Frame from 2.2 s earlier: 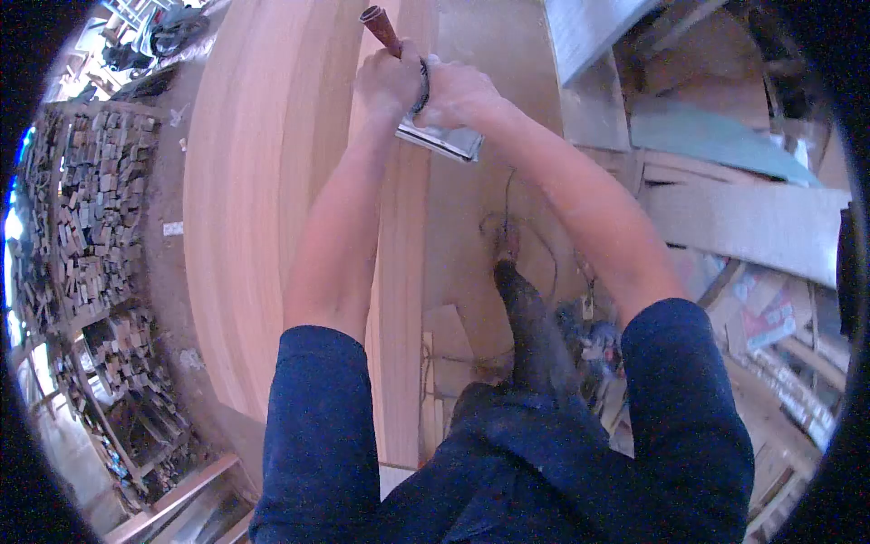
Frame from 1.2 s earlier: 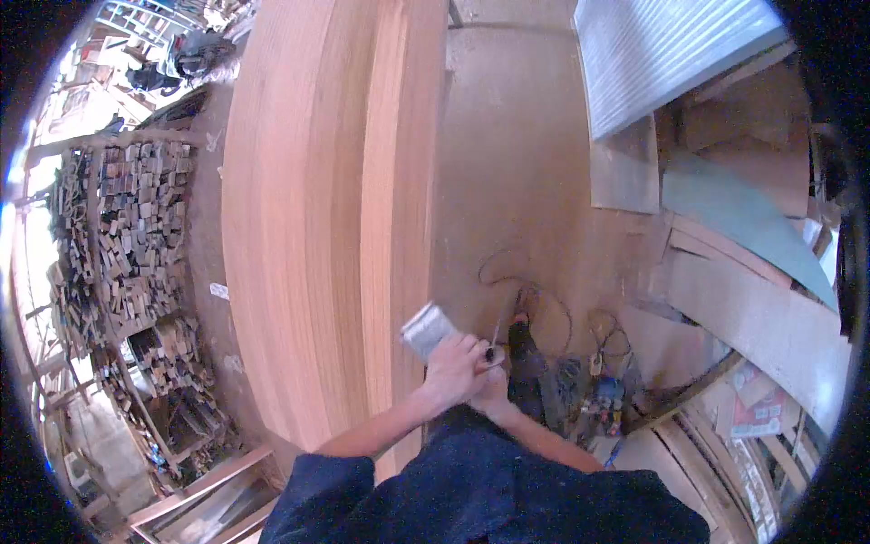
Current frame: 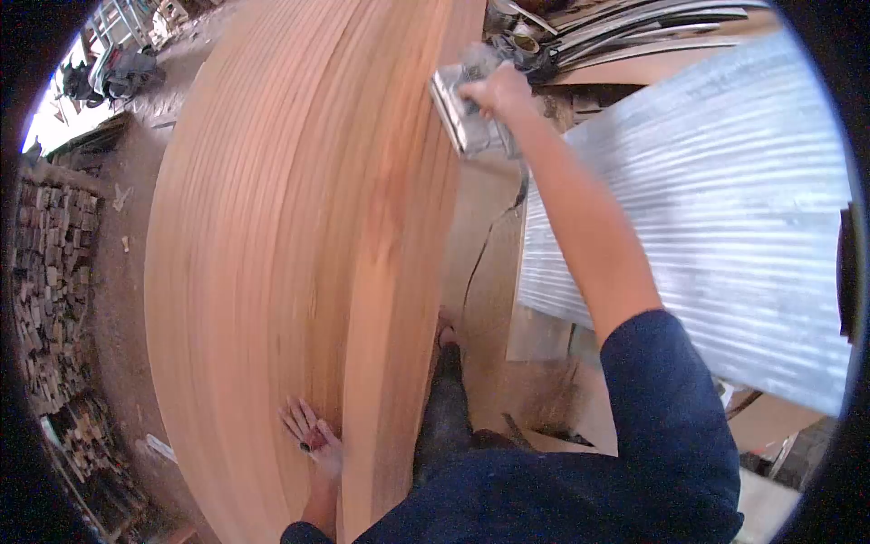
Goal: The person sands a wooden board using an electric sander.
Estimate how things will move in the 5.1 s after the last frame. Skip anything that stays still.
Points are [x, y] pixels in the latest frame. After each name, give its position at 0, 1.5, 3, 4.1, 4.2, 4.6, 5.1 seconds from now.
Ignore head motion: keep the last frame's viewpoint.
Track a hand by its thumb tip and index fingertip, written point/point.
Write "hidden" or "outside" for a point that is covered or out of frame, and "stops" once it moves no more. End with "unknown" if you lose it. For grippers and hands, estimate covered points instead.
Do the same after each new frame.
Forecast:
grey electric sander: [473, 106] [487, 64] outside outside outside outside outside
rolled red sandpaper tube: [311, 442] [373, 24] outside [486, 70] [488, 60] [464, 29] outside
left hand: [321, 418]/[300, 399] [393, 17]/[379, 9] outside [476, 63]/[462, 55] [480, 57]/[466, 45] [457, 25]/[444, 19] outside
right hand: [461, 91]/[496, 77] [496, 65]/[507, 74] [495, 8]/outside outside outside outside outside

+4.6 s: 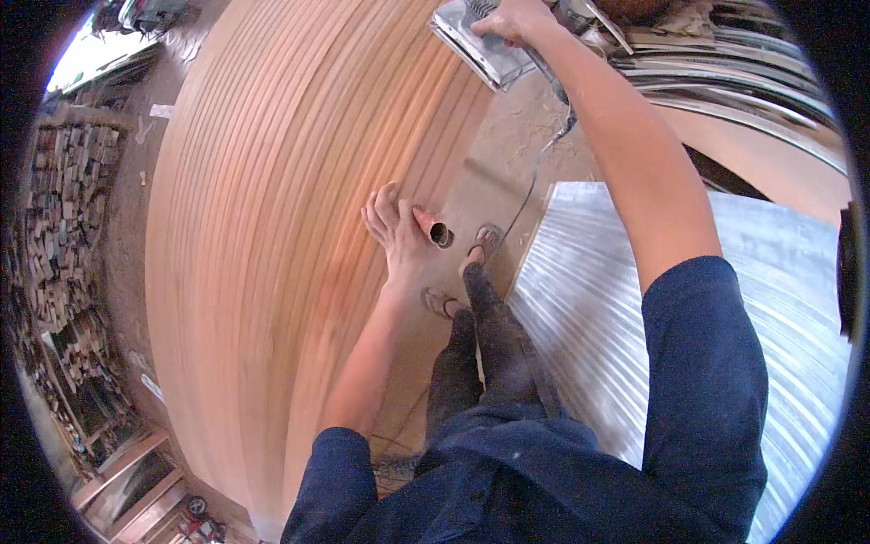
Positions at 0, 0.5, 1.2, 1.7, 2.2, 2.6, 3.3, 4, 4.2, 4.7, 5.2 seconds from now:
grey electric sander: [487, 35] [477, 21] [420, 149] outside outside outside [279, 27] outside outside outside outside
rolled red sandpaper tube: [434, 227] [263, 276] [267, 214] [232, 197] [228, 185] [224, 190] [231, 167] [181, 169] [180, 165] [176, 161] [171, 171]
left hand: [428, 215]/[414, 206] [293, 238]/[288, 242] [272, 213]/[251, 193] [241, 184]/[222, 178] [240, 159]/[221, 165] [239, 171]/[215, 176] [231, 162]/[209, 156] [188, 157]/[167, 156] [189, 154]/[166, 150] stops
right hand: [472, 24]/outside [475, 31]/outside [422, 183]/[457, 116] outside outside outside [287, 40]/[297, 1] outside outside outside outside

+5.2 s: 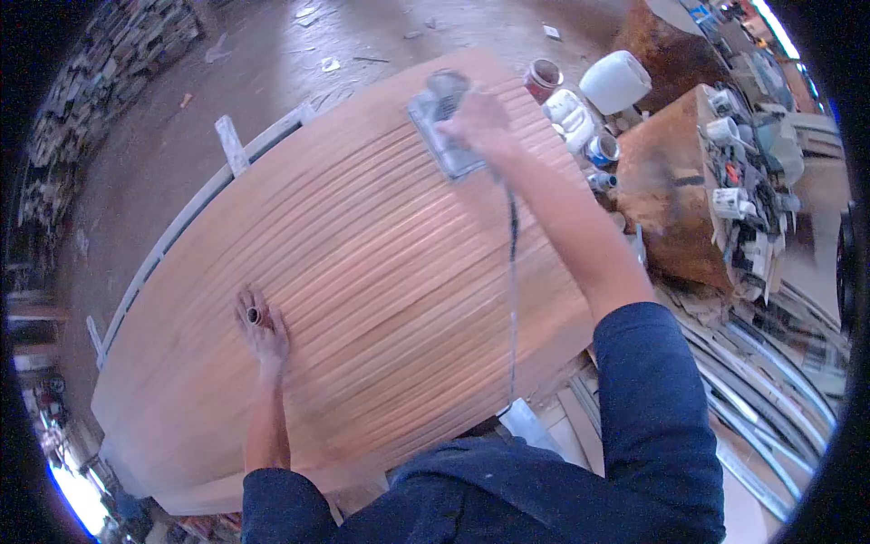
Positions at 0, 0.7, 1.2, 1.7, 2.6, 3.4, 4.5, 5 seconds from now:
grey electric sander: [447, 117] [547, 166] [500, 139] [412, 196] [204, 385] [168, 480] [158, 505] [154, 499]
rolled red sandpaper tube: [258, 317] [275, 311] [285, 309] [394, 418] [272, 485] [236, 503] [204, 526] [202, 521]
left hand: [272, 307]/[253, 285] [276, 315]/[253, 298] [287, 322]/[262, 306] [400, 418]/[369, 408] [278, 487]/[266, 484] [237, 501]/[223, 500] [207, 524]/[200, 527] [203, 520]/[195, 519]
right hand: [439, 124]/[476, 100] [530, 157]/[533, 156] [488, 130]/[499, 112] [401, 200]/[380, 154] [204, 392]/[187, 365] [172, 484]/[155, 471] [160, 509]/[149, 499] [155, 503]/[146, 494]

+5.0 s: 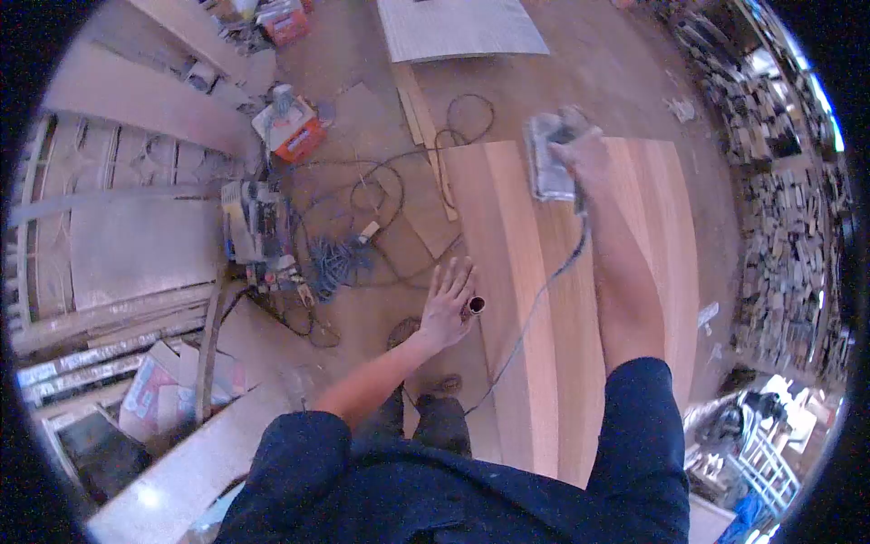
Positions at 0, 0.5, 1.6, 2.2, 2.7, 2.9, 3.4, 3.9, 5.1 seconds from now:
grey electric sander: [557, 154] [487, 141] [678, 164] [701, 266] [690, 175] [678, 154] [701, 228] [706, 333] [686, 333]
rolled red sandpaper tube: [473, 306] [456, 232] [510, 182] [512, 186] [511, 190] [506, 191] [496, 185] [500, 183] [507, 214]
left hand: [473, 308]/[474, 271] [476, 219]/[468, 187] [520, 188]/[522, 163] [520, 190]/[521, 165] [522, 191]/[524, 163] [518, 192]/[520, 165] [509, 193]/[513, 165] [514, 195]/[515, 168] [513, 215]/[514, 185]
right hand: [547, 145]/[578, 137] [501, 147]/[516, 131] [696, 138]/[698, 157] [707, 255]/[713, 264] [694, 166]/[705, 177] [681, 144]/[692, 148] [706, 213]/[719, 229] [713, 325]/[722, 338] [691, 327]/[700, 342]

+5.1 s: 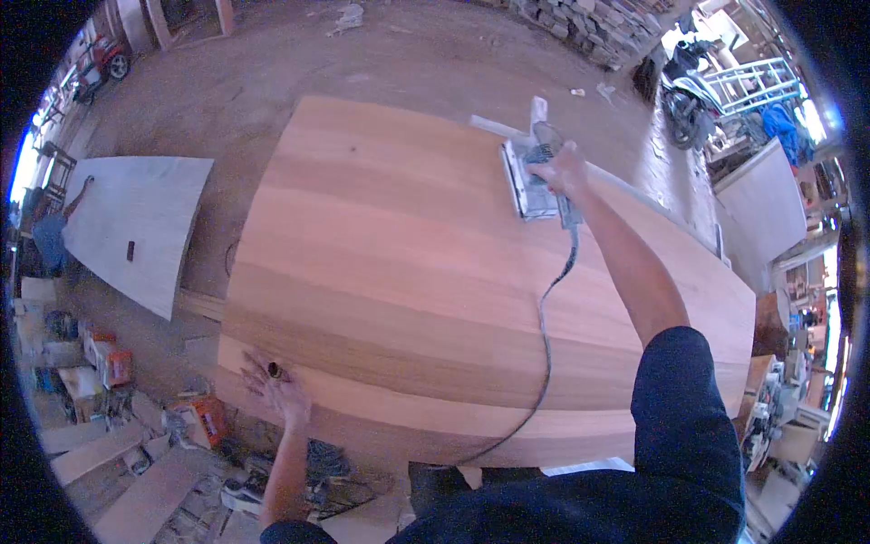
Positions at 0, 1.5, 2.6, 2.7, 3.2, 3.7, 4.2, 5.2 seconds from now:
grey electric sander: [538, 174] [486, 218] [641, 346] [648, 361] hidden outside [676, 447] [703, 436]
rolled red sandpaper tube: [277, 371] [275, 378] [301, 442] [326, 477] outside outside [504, 533] [496, 495]
left hand: [281, 365]/[252, 350] [285, 374]/[263, 355] [304, 441]/[265, 423] [324, 477]/[282, 462] unknown
right hand: [534, 164]/[562, 157] [471, 215]/[503, 190] [640, 343]/[668, 335] [648, 364]/[676, 347] unknown

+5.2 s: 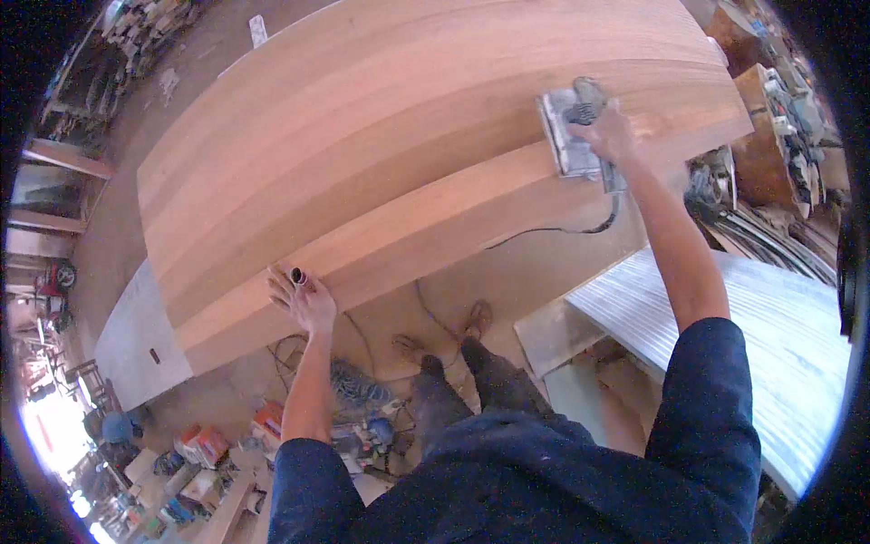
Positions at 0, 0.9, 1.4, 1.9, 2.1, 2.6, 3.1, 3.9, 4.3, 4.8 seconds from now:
grey electric sander: [578, 128] [252, 248] [196, 322] [249, 299] [285, 265] [468, 172] [623, 145] [651, 115] [576, 109] [569, 113]
rolled red sandpaper tube: [302, 280] [204, 228] [146, 320] [194, 279] [227, 234] [420, 115] [619, 84] [680, 71] [518, 61] [510, 64]
left hand: [307, 276]/[281, 265] [218, 218]/[232, 204] [159, 308]/[170, 312] [211, 272]/[222, 279] [251, 229]/[261, 239] [446, 128]/[446, 146] [627, 102]/[615, 116] [680, 93]/[676, 96] [553, 70]/[530, 81] [531, 77]/[531, 86]
right hand: [570, 126]/[604, 114] [257, 274]/[271, 237] [187, 347]/[176, 314] [236, 335]/[239, 282] [273, 298]/[288, 242] [454, 196]/[486, 149] [614, 148]/[625, 129] [677, 135]/[673, 119] [578, 141]/[570, 108] [575, 135]/[570, 95]

